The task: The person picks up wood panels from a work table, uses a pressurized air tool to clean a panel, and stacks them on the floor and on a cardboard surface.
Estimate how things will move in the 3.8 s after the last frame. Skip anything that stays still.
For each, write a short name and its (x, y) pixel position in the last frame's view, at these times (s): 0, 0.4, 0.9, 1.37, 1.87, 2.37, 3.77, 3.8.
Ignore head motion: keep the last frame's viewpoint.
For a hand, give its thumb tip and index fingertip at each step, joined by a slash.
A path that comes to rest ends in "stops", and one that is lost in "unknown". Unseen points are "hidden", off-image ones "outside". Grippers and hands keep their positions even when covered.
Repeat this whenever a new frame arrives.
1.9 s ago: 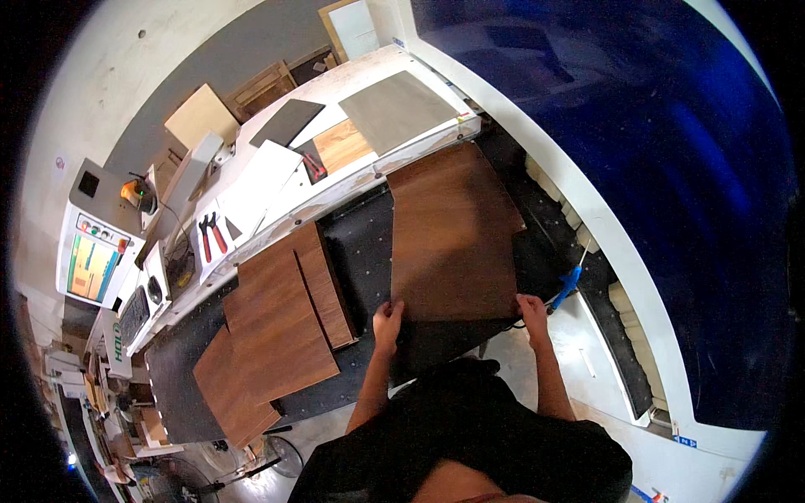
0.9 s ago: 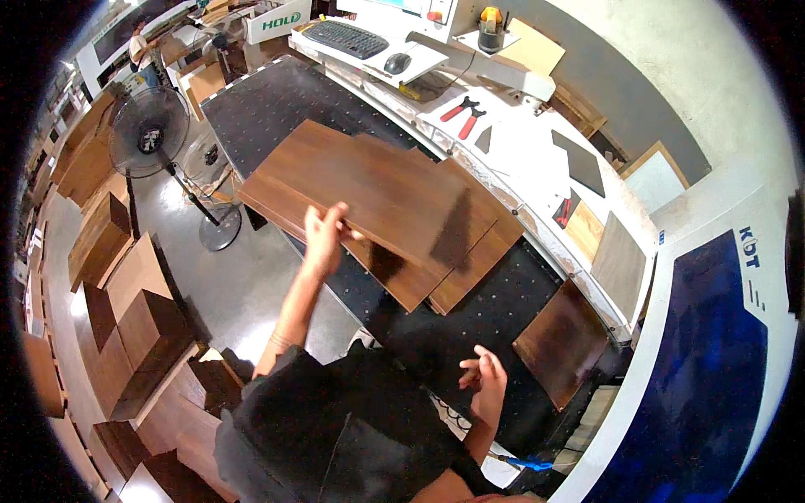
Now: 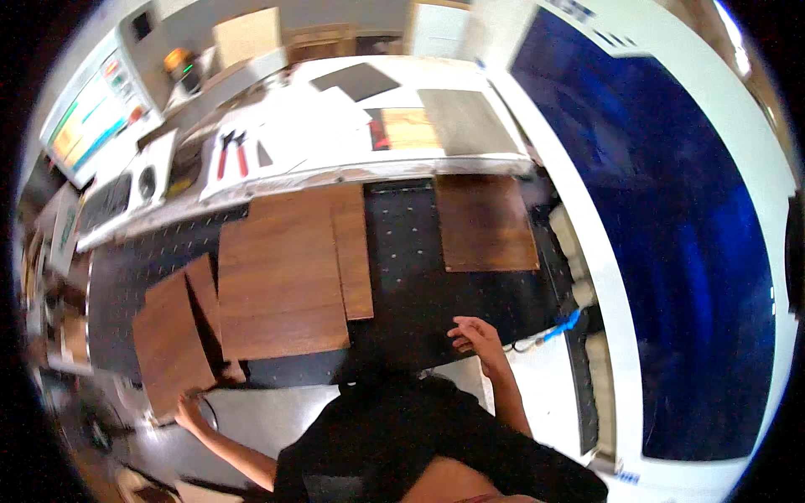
brown wood panel: (279, 287) (279, 287) (285, 277) (300, 291) (411, 295) (482, 258) (491, 228) (492, 231)
left hand: (186, 392)/(181, 391) (198, 378)/(191, 387) (231, 317)/(217, 317) (273, 357)/(261, 347) (353, 346)/(339, 325) (425, 277)/(409, 268) (437, 277)/(426, 259) (435, 280)/(426, 262)
right hand: (465, 322)/(457, 318) (448, 334)/(443, 329) (354, 306)/(371, 299) (369, 287)/(376, 294) (462, 350)/(461, 348) (520, 302)/(518, 304) (517, 282)/(527, 273) (517, 285)/(526, 276)

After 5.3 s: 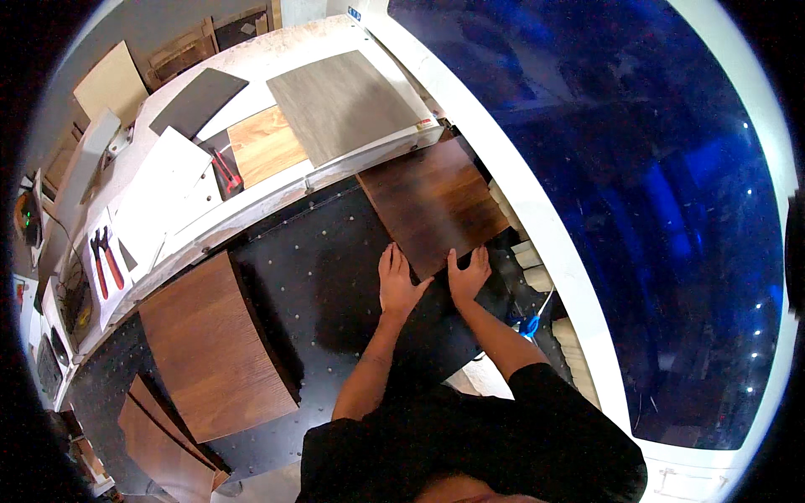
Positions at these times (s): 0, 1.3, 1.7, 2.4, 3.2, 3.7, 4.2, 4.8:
left hand: (428, 277)/(402, 248) (442, 269)/(415, 246) (440, 265)/(415, 241) (419, 277)/(420, 262) (401, 372)/(392, 352) (402, 380)/(391, 355) (404, 415)/(397, 397) (297, 497)/(288, 488)
right hand: (453, 251)/(477, 244) (463, 241)/(490, 236) (458, 302)/(461, 284) (486, 437)/(486, 432) (599, 480)/(597, 477) (597, 473)/(595, 470) (473, 435)/(466, 433) (401, 420)/(391, 417)

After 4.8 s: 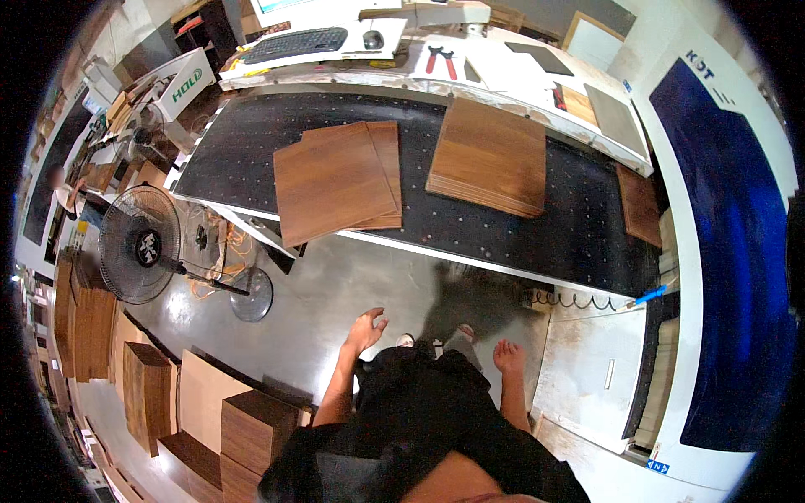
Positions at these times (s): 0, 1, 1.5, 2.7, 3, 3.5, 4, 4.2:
stack of brown wood panels: (342, 181) (339, 178) (345, 170) (328, 189) (329, 188) (322, 156) (307, 137) (302, 150)
left hand: (388, 320)/(384, 309) (299, 217)/(278, 212) (309, 199)/(294, 185) (321, 168)/(322, 152) (324, 159)/(322, 152) (304, 132)/(304, 135) (257, 135)/(272, 131) (248, 145)/(271, 134)
right hand: (516, 338)/(507, 333) (387, 189)/(409, 180) (399, 186)/(408, 182) (346, 231)/(360, 255) (345, 229)/(356, 251) (345, 213)/(360, 217) (334, 187)/(367, 174) (330, 201)/(367, 190)

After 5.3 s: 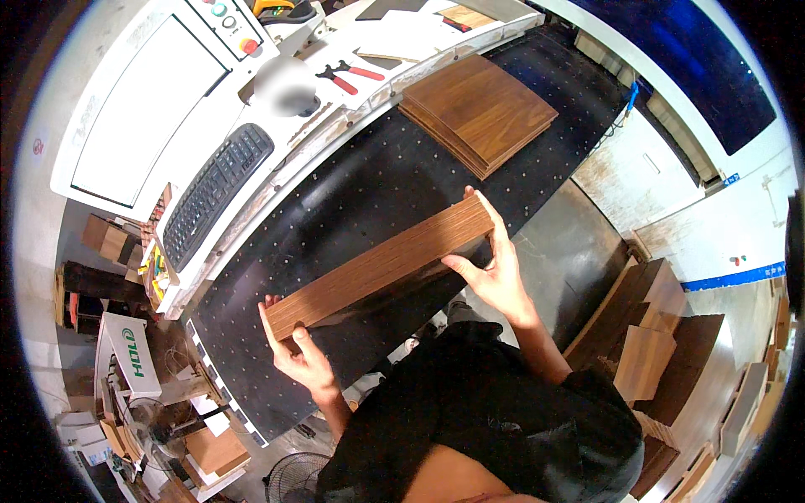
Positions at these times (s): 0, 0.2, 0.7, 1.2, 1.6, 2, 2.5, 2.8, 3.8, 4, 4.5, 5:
stack of brown wood panels: (381, 268) (380, 269) (381, 272) (365, 294) (373, 313) (358, 287) (382, 289) (394, 318) (585, 488) outside outside outside
left hand: (296, 325)/(260, 303) (300, 323)/(263, 303) (311, 330)/(264, 316) (338, 328)/(304, 320) (343, 331)/(299, 324) (331, 324)/(314, 314) (333, 298)/(318, 277) (348, 289)/(332, 267) (590, 456)/(599, 439) (591, 484)/(596, 472) outside outside
right hand: (445, 259)/(479, 193) (443, 260)/(479, 193) (448, 267)/(472, 206) (453, 272)/(461, 237) (451, 275)/(456, 231) (445, 278)/(459, 238) (451, 331)/(482, 302) (454, 365)/(491, 342) outside outside outside outside

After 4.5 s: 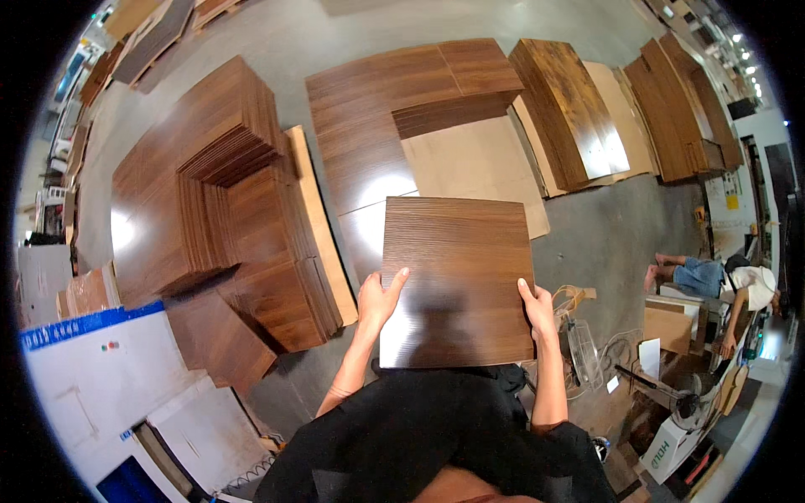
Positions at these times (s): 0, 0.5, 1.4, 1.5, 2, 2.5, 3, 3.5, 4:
stack of brown wood panels: (455, 283) (540, 148) (492, 134) (477, 141) (452, 144) (450, 138) (450, 150) (441, 155) (434, 157)
left hand: (406, 270)/(390, 279) (487, 185)/(466, 193) (468, 160)/(464, 168) (452, 164)/(451, 176) (412, 160)/(411, 171) (425, 169)/(421, 176) (435, 194)/(426, 207) (419, 192)/(422, 200) (414, 198)/(413, 205)
right hand: (520, 279)/(512, 283) (566, 197)/(563, 203) (539, 155)/(542, 159) (522, 156)/(524, 161) (478, 153)/(479, 160) (480, 148)/(479, 154) (476, 149)/(478, 156) (460, 152)/(464, 155) (452, 155)/(458, 158)

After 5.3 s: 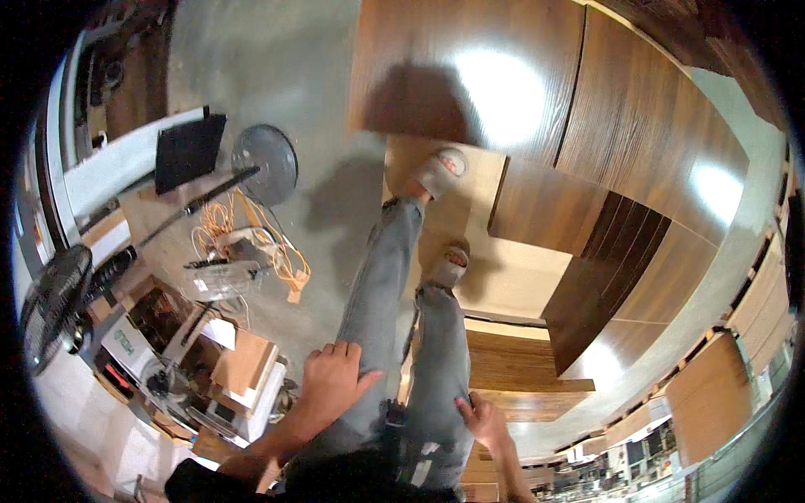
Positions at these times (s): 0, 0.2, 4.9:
left hand: (381, 372)/(356, 364) (372, 407)/(356, 402) (440, 48)/(473, 33)
right hand: (459, 400)/(468, 405) (468, 418)/(474, 424) (430, 226)/(432, 223)

